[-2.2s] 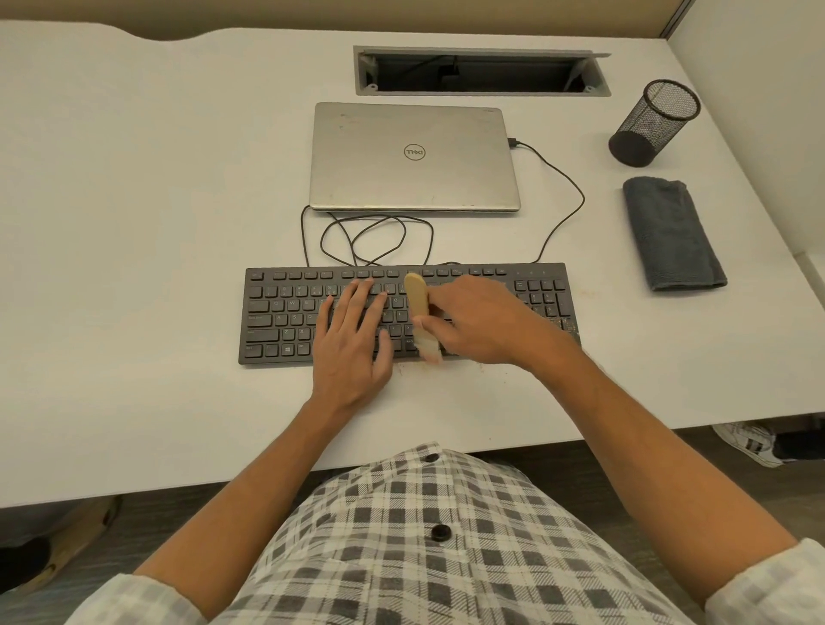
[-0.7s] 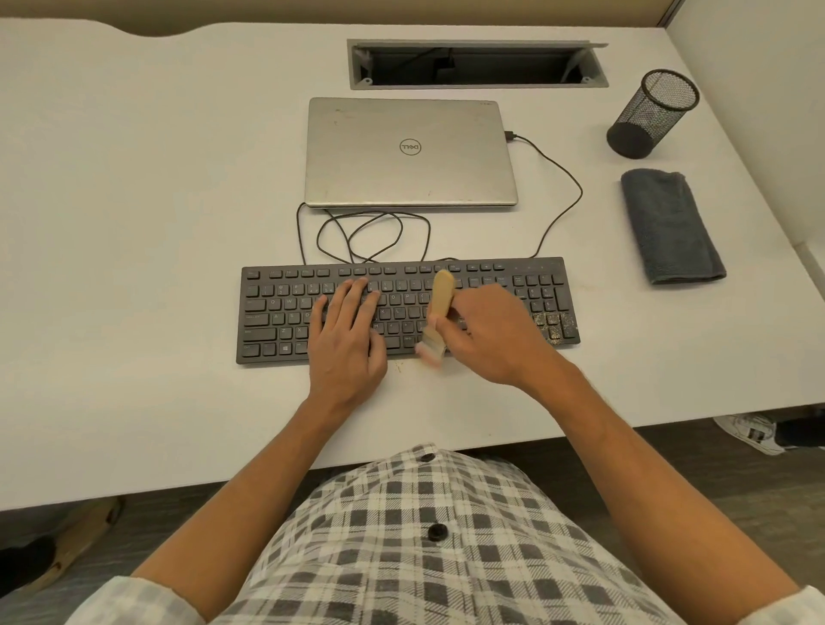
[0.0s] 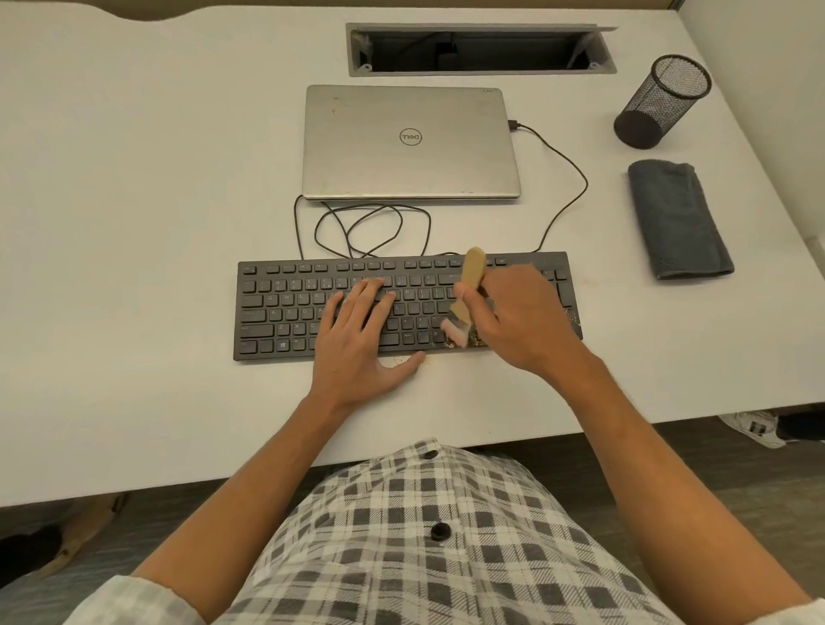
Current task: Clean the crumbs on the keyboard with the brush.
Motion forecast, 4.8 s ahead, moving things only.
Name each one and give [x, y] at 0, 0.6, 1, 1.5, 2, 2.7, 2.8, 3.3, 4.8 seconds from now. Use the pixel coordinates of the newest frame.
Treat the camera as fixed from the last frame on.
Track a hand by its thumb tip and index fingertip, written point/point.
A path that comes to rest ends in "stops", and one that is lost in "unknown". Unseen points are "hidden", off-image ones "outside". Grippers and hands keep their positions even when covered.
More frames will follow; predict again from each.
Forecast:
wooden-handled paint brush: [465, 298] [444, 297] [440, 308] [423, 302] [515, 284] [474, 306] [466, 310] [465, 297] [463, 308]
left hand: [417, 347]/[384, 292] [417, 345]/[384, 291] [417, 346]/[384, 292] [418, 345]/[384, 293] [417, 344]/[383, 292] [439, 344]/[401, 289] [439, 343]/[401, 288] [440, 343]/[402, 289] [418, 337]/[403, 289]
right hand: [457, 282]/[477, 309] [434, 285]/[464, 306] [430, 298]/[459, 319] [411, 283]/[430, 294] [515, 270]/[505, 285] [465, 299]/[471, 313] [458, 299]/[469, 311] [453, 291]/[475, 307] [452, 300]/[472, 317]

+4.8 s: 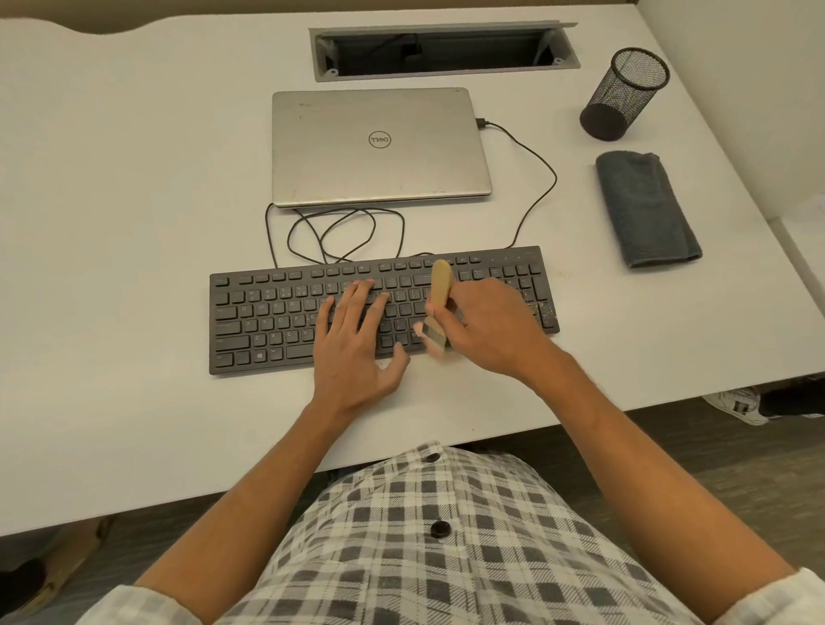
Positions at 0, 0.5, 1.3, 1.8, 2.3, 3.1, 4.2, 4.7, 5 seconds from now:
wooden-handled paint brush: [437, 308] [418, 299] [521, 288] [586, 282] [567, 273] [577, 253] [580, 294] [547, 279] [539, 280]
left hand: [397, 339]/[379, 292] [369, 326]/[371, 294] [378, 325]/[372, 295] [443, 342]/[405, 290] [451, 340]/[410, 288] stops
right hand: [426, 300]/[447, 316] [408, 290]/[426, 304] [524, 278]/[516, 283] [585, 273]/[575, 281] [570, 266]/[571, 284] [577, 247]/[574, 263] [581, 284]/[580, 297] [541, 271]/[553, 283] [535, 269]/[551, 282]

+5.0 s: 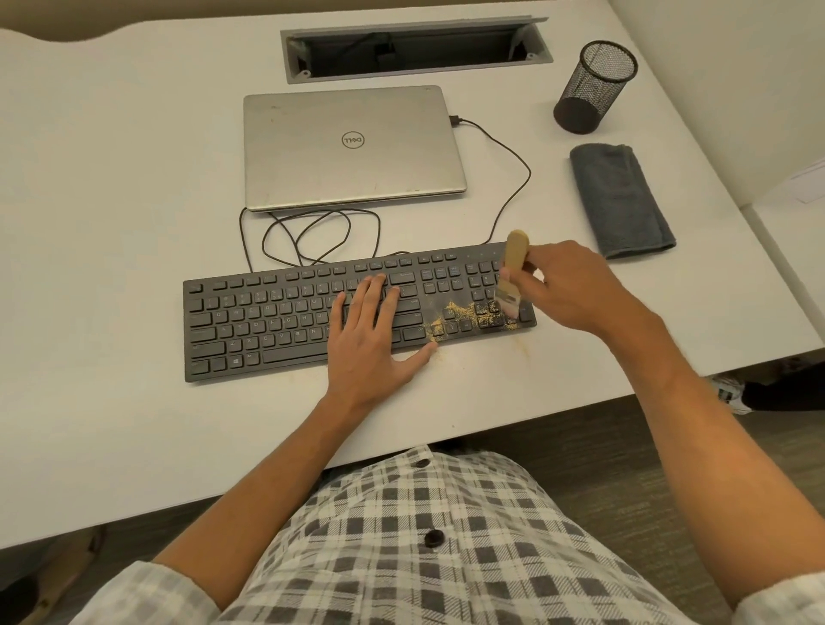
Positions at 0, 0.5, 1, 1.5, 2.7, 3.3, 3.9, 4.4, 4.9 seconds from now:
wooden-handled paint brush: [512, 274] [518, 273] [528, 294] [534, 292] [510, 280] [512, 272] [530, 279] [531, 287] [532, 299]
right hand: [506, 264]/[524, 276] [514, 261]/[524, 272] [522, 283]/[522, 295] [530, 281]/[529, 297] [510, 266]/[506, 271] [513, 262]/[513, 272] [528, 273]/[526, 288] [529, 280]/[526, 289] [529, 293]/[522, 301]

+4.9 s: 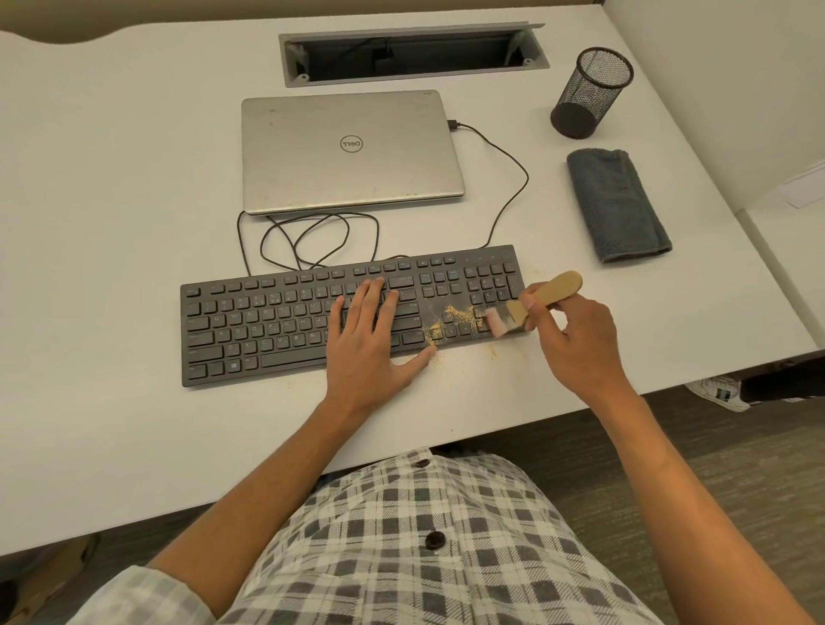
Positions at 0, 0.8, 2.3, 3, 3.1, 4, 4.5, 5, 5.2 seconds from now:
wooden-handled paint brush: [531, 303] [514, 289] [524, 295] [496, 293] [497, 287] [471, 274] [425, 255] [419, 255] [435, 254]
left hand: [428, 342]/[387, 291] [429, 341]/[387, 291] [428, 341]/[386, 291] [427, 341]/[385, 292] [426, 341]/[386, 291] [375, 349]/[332, 299] stops
right hand: [529, 297]/[521, 305] [514, 278]/[507, 287] [522, 288]/[511, 293] [493, 284]/[495, 301] [491, 277]/[492, 292] [462, 257]/[474, 274] [417, 246]/[434, 258] [412, 253]/[438, 261] [426, 240]/[450, 253]

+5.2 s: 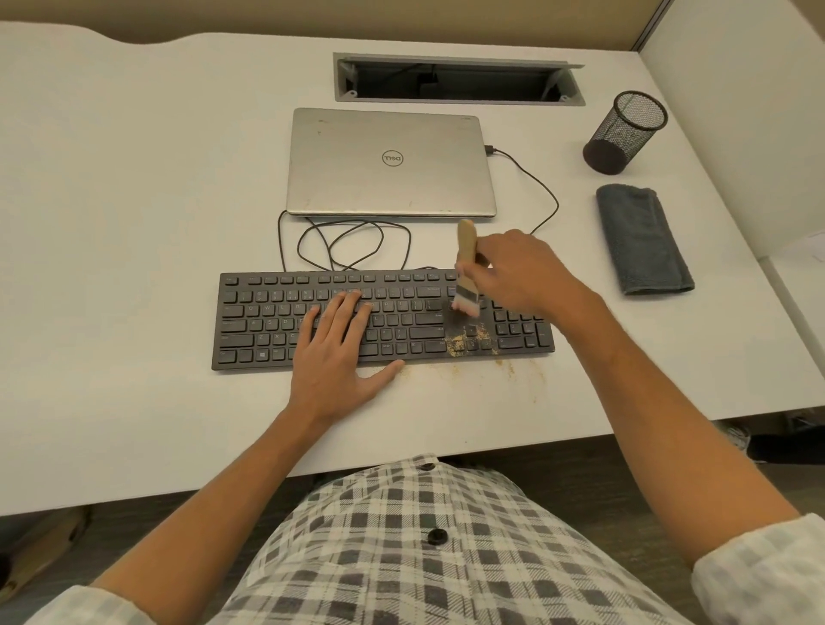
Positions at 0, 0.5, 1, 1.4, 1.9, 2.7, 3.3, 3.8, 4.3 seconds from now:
wooden-handled paint brush: [467, 268] [461, 249] [469, 268] [473, 280] [487, 293] [490, 298] [495, 316] [496, 313] [499, 305]
right hand: [460, 253]/[481, 269] [459, 239]/[466, 249] [466, 260]/[477, 272] [468, 278]/[491, 294] [478, 276]/[498, 297] [484, 287]/[493, 299] [489, 305]/[511, 327] [490, 309]/[513, 328] [490, 300]/[509, 319]

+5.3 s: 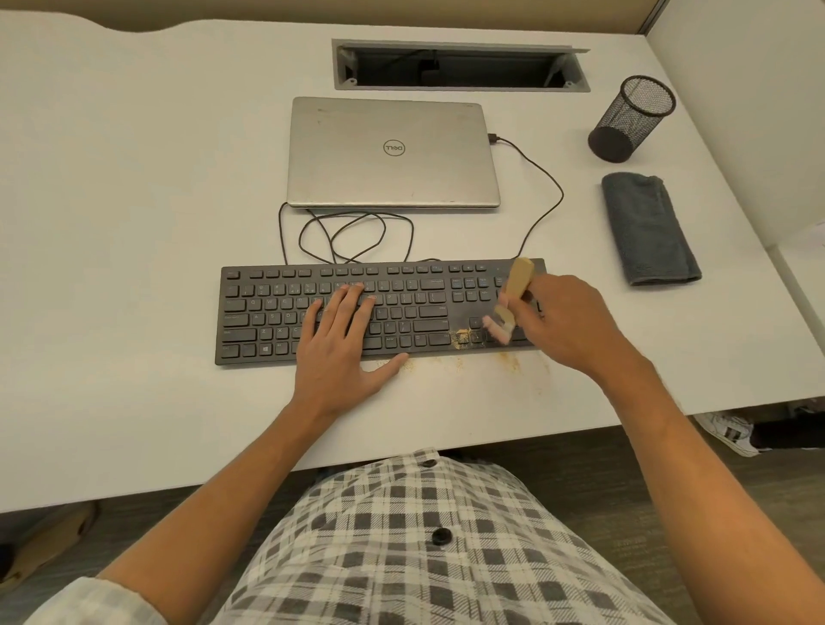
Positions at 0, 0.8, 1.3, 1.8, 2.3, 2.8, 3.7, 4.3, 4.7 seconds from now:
wooden-handled paint brush: [511, 300] [518, 297] [517, 304] [504, 308] [483, 306] [482, 299] [464, 313] [317, 325] [401, 322]
left hand: [398, 348]/[361, 295] [399, 348]/[362, 295] [399, 348]/[362, 295] [399, 348]/[361, 295] [400, 348]/[362, 295] [399, 349]/[362, 296] [390, 351]/[358, 298] [277, 359]/[232, 311] [271, 359]/[212, 308]
right hand: [505, 290]/[523, 314] [512, 287]/[533, 306] [512, 296]/[531, 315] [497, 296]/[507, 313] [480, 300]/[490, 314] [476, 293]/[492, 314] [457, 298]/[480, 324] [312, 319]/[313, 327] [381, 311]/[381, 318]

